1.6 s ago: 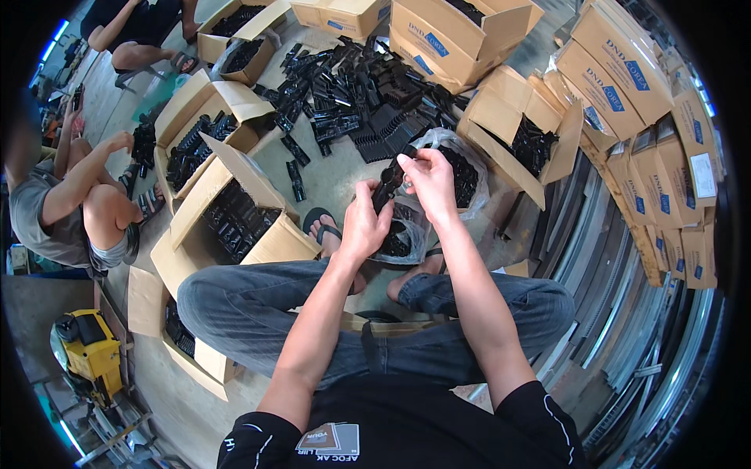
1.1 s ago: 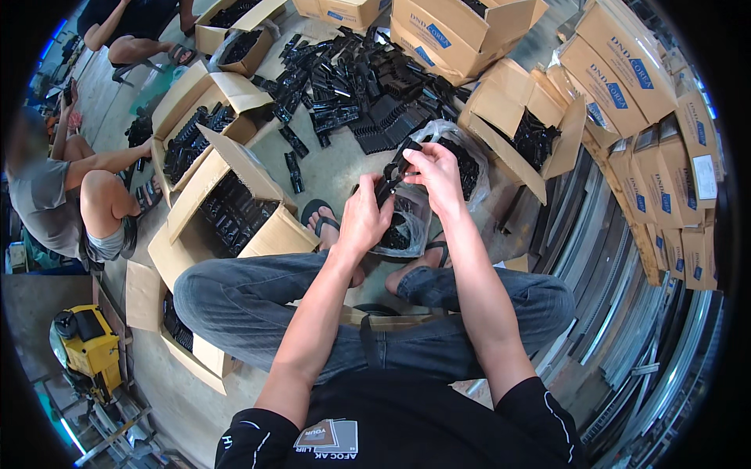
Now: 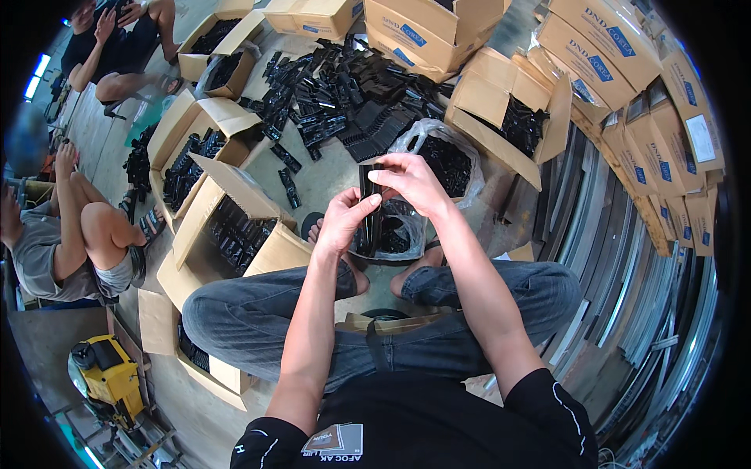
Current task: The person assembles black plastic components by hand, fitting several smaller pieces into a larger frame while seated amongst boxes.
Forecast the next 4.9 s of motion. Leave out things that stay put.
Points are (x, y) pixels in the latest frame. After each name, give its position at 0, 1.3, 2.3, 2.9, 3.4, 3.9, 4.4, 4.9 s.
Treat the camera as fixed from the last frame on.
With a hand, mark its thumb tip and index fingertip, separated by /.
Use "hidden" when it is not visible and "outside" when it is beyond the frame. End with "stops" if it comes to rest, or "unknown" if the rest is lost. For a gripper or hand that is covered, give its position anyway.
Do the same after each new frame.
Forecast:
left hand: (372, 198)/(374, 195) (376, 196)/(377, 197) (386, 208)/(382, 205) (387, 211)/(381, 205) (387, 208)/(386, 204) (387, 220)/(377, 205) (388, 224)/(378, 209) (383, 220)/(376, 208)
right hand: (373, 175)/(370, 173) (375, 178)/(371, 178) (438, 188)/(443, 184) (442, 185)/(446, 184) (426, 121)/(423, 122) (390, 189)/(385, 186) (388, 208)/(385, 203) (387, 208)/(386, 203)

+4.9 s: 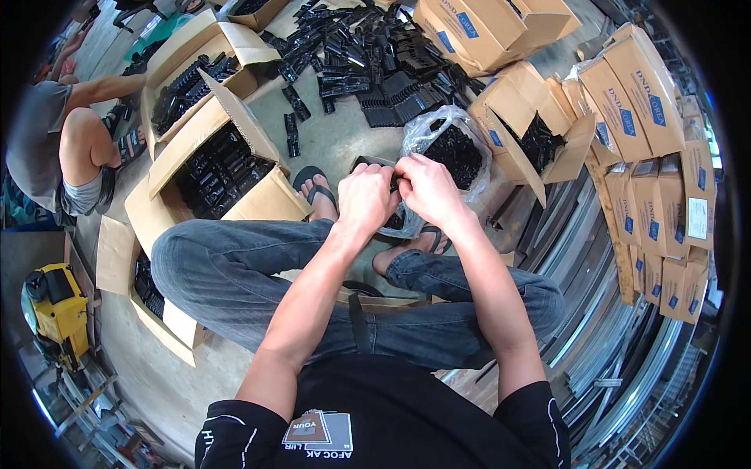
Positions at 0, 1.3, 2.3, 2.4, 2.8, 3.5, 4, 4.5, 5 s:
black plastic tubular assembly: (394, 184) (397, 180) (403, 187) (402, 182) (376, 165) (379, 165) (375, 160) (375, 149) (376, 146)
left hand: (394, 192)/(390, 177) (402, 195)/(395, 173) (407, 201)/(404, 180) (402, 194)/(401, 179) (377, 165)/(380, 155) (381, 167)/(379, 154) (380, 162)/(375, 149) (380, 161)/(370, 141) (381, 161)/(368, 139)
right hand: (403, 181)/(404, 175) (400, 173)/(407, 166) (414, 159)/(419, 173) (422, 148)/(418, 170) (389, 213)/(387, 208) (388, 224)/(387, 217) (384, 207)/(388, 203) (395, 147)/(398, 139) (393, 149)/(397, 141)

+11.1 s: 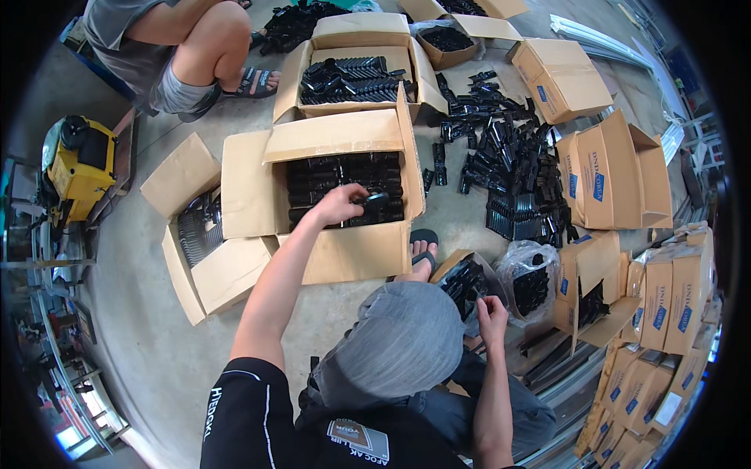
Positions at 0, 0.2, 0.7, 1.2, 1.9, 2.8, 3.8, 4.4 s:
black plastic tubular assembly: (371, 199) (388, 213) hidden hidden hidden hidden hidden hidden
left hand: (359, 212)/(364, 195) (381, 219)/(385, 208) (358, 197)/(358, 194) (357, 188)/(360, 188) (474, 266)/(464, 249) (448, 286)/(439, 273) (448, 288)/(438, 267) (450, 289)/(443, 265)
right hand: (480, 300)/(482, 304) (484, 293)/(483, 298) (476, 293)/(479, 296) (457, 306)/(471, 296) (448, 308)/(448, 303) (449, 304)/(448, 299) (458, 289)/(463, 287) (516, 280)/(513, 280)

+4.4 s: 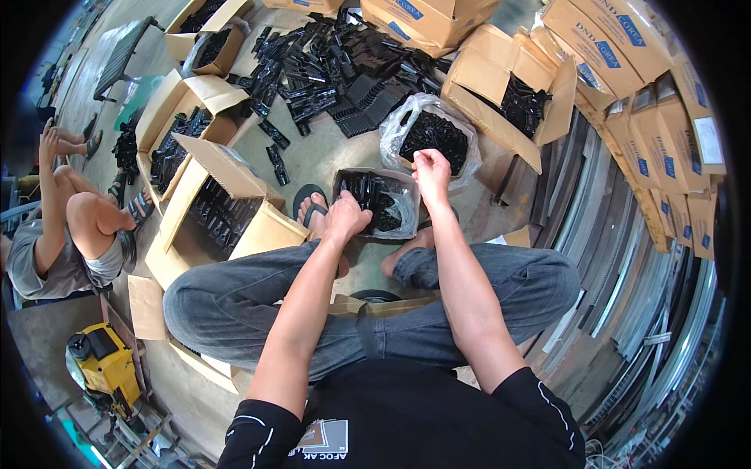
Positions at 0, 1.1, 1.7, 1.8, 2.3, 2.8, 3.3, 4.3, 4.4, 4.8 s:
black plastic half shell: hidden (343, 213) (357, 153) (355, 150) (347, 162) (357, 160) (361, 171) (369, 177) stops
black plastic half shell: hidden hidden (376, 173) (383, 166) (401, 148) (371, 162) (369, 167) (372, 173) stops
left hand: (364, 213)/(344, 200) (348, 199)/(346, 203) (357, 168)/(365, 170) (344, 157)/(356, 160) (349, 165)/(346, 152) (355, 156)/(352, 147) (367, 169)/(359, 150) (378, 193)/(375, 182) stops
right hand: (415, 153)/(414, 155) (411, 152)/(410, 156) (389, 144)/(385, 154) (397, 140)/(390, 151) (396, 135)/(390, 139) (376, 139)/(363, 151) (370, 146)/(364, 155) (371, 154)/(366, 165) stops

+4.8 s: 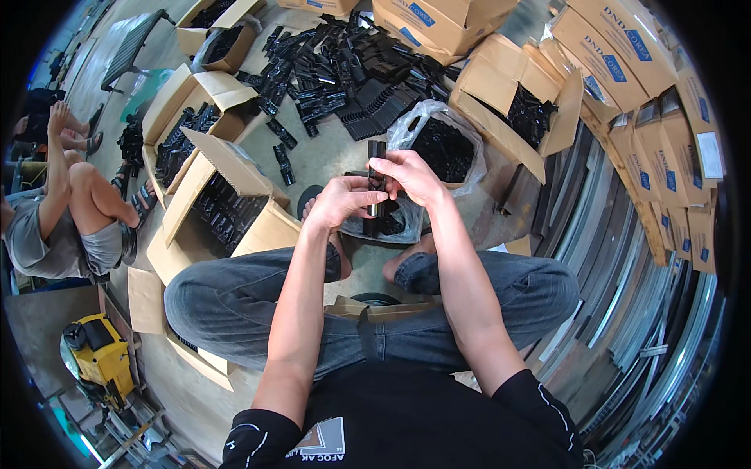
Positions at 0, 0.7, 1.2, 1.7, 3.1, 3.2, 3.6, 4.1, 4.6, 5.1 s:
black plastic half shell: (375, 182) (376, 180) (365, 171) (358, 160) (357, 150) (357, 151) (364, 154) (387, 160) (369, 165) (351, 155)
black plastic half shell: (378, 179) (378, 177) (367, 168) (360, 158) (360, 147) (360, 148) (366, 151) (389, 157) (371, 163) (352, 152)
left hand: (385, 193)/(382, 189) (385, 195)/(379, 187) (377, 185)/(375, 179) (365, 172)/(372, 165) (376, 175)/(371, 147) (375, 177)/(371, 148) (371, 171)/(367, 148) (380, 181)/(375, 161) (373, 173)/(371, 176) (362, 168)/(356, 164)
right hand: (374, 159)/(374, 172) (437, 175)/(448, 169) (448, 176)/(450, 172) (424, 151)/(423, 147) (382, 160)/(379, 154) (380, 161)/(376, 156) (374, 169)/(371, 158) (386, 149)/(389, 161) (407, 153)/(402, 173) (401, 226)/(400, 224)

